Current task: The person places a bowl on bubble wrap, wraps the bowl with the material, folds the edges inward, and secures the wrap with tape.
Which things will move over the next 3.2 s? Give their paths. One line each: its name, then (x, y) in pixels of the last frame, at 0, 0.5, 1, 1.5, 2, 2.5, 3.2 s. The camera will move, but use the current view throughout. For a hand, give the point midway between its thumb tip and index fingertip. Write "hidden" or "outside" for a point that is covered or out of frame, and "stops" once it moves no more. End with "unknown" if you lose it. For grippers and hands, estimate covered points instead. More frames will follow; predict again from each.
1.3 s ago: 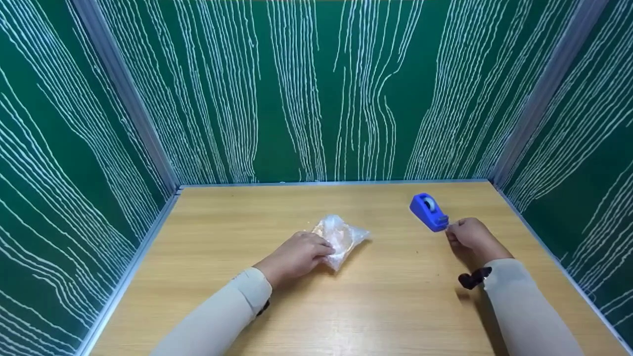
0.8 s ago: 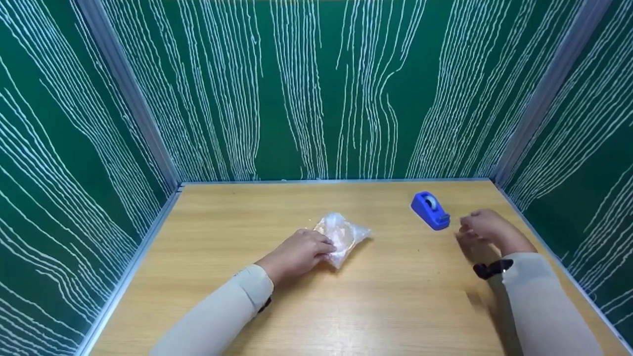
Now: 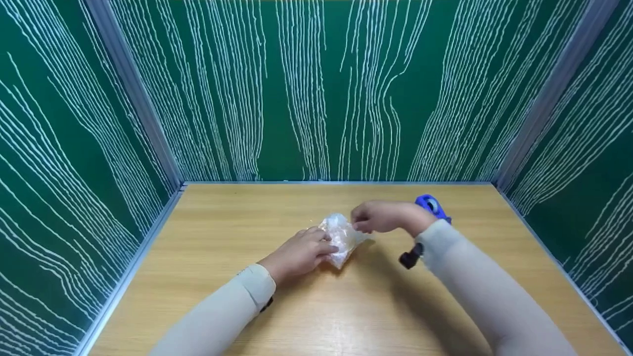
strip of clear tape: (351, 224) (342, 233) (339, 234) (338, 236) (338, 237) (339, 237) (345, 236)
right hand: (370, 228) (359, 235) (354, 235) (355, 234) (356, 236) (358, 235) (366, 230)

